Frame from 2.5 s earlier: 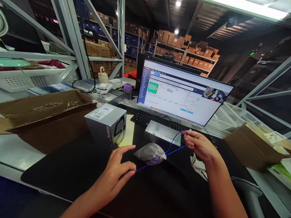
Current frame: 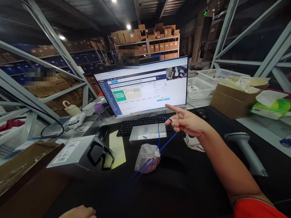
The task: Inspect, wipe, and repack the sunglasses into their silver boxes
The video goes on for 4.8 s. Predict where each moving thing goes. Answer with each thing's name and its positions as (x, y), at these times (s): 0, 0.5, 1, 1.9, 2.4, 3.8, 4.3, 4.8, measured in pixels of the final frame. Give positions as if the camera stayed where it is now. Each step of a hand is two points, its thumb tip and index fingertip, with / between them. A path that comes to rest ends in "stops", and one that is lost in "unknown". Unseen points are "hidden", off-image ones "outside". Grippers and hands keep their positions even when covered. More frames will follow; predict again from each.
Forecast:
gray drawstring sunglasses pouch with blue cord: (148, 158) (149, 159) (153, 159) (156, 155) (148, 151) (146, 182) (159, 172) (156, 173)
black zippered Wakening glasses case: (169, 166) (169, 166) (169, 166) (169, 166) (169, 166) (169, 166) (152, 171) (153, 175)
right hand: (170, 122)/(165, 105) (177, 116)/(177, 98) (195, 113)/(195, 103) (154, 163)/(145, 137) unknown

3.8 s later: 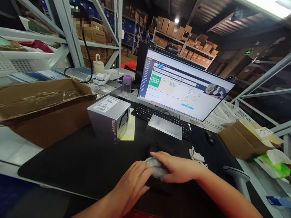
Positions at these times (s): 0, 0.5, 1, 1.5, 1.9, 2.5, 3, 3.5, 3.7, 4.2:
gray drawstring sunglasses pouch with blue cord: (156, 167) (169, 165) (165, 164) (163, 164) (158, 163) (161, 164) (157, 168) (157, 167) (163, 171) (164, 170)
black zippered Wakening glasses case: (159, 159) (167, 165) (158, 171) (155, 169) (152, 168) (156, 168) (153, 171) (155, 168) (162, 169) (162, 169)
left hand: (144, 183)/(154, 177) (144, 174)/(150, 171) (150, 171)/(148, 168) (142, 171)/(145, 170) (142, 168)/(144, 166) (139, 178)/(139, 166) (146, 174)/(152, 160) (146, 178)/(150, 153) (148, 183)/(149, 151) (148, 197)/(154, 175)
right hand: (163, 181)/(151, 155) (189, 179)/(187, 179) (178, 190)/(179, 187) (180, 184)/(175, 178) (171, 167)/(176, 177) (177, 171)/(178, 178) (175, 174)/(177, 172) (177, 175)/(177, 172) (181, 180)/(184, 175) (177, 177)/(183, 185)

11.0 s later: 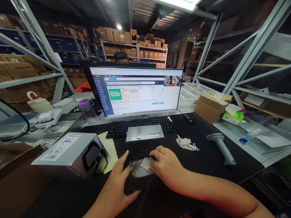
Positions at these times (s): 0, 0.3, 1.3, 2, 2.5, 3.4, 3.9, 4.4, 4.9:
black zippered Wakening glasses case: (142, 172) (143, 174) (154, 168) (147, 168) (158, 187) (168, 160) (164, 128) (191, 119) (161, 138)
open silver and red box tray: (145, 134) (145, 134) (145, 134) (145, 134) (145, 134) (145, 134) (148, 139) (152, 145) (150, 150)
left hand: (133, 183)/(134, 169) (133, 185)/(136, 171) (139, 178)/(145, 155) (138, 178)/(141, 157) (146, 191)/(154, 169) (155, 185)/(158, 144) (149, 140)/(145, 118) (135, 158)/(139, 158) (142, 165)/(141, 165)
right hand: (150, 165)/(153, 166) (153, 200)/(151, 171) (172, 172)/(168, 168) (165, 172)/(167, 169) (148, 180)/(155, 178) (166, 122)/(170, 134) (174, 122)/(174, 105) (204, 104)/(203, 96) (165, 125)/(166, 120)

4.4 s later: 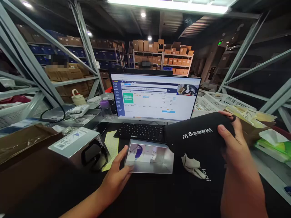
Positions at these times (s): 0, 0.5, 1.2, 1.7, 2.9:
black zippered Wakening glasses case: (198, 139) (158, 154) (148, 161) (150, 160) (134, 152)
open silver and red box tray: (150, 158) (148, 163) (151, 163) (153, 162) (133, 164)
silver box cover with sunglasses print: (80, 150) (80, 150) (80, 150) (80, 150) (226, 183)
left hand: (128, 168)/(132, 169) (134, 177)/(133, 177) (136, 179)/(129, 153) (136, 188)/(124, 152) (114, 171)/(120, 165)
right hand: (217, 125)/(219, 113) (166, 139)/(170, 133) (169, 154)/(164, 157) (159, 147)/(158, 136) outside/(255, 168)

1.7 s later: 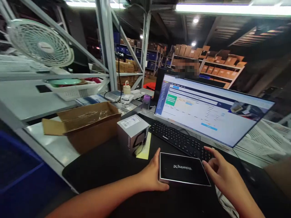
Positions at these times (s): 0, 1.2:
black zippered Wakening glasses case: (184, 169) (173, 153)
open silver and red box tray: (184, 171) (168, 164)
silver box cover with sunglasses print: (134, 134) outside
left hand: (166, 189)/(159, 148) (157, 163)/(158, 159)
right hand: (200, 161)/(200, 149) outside

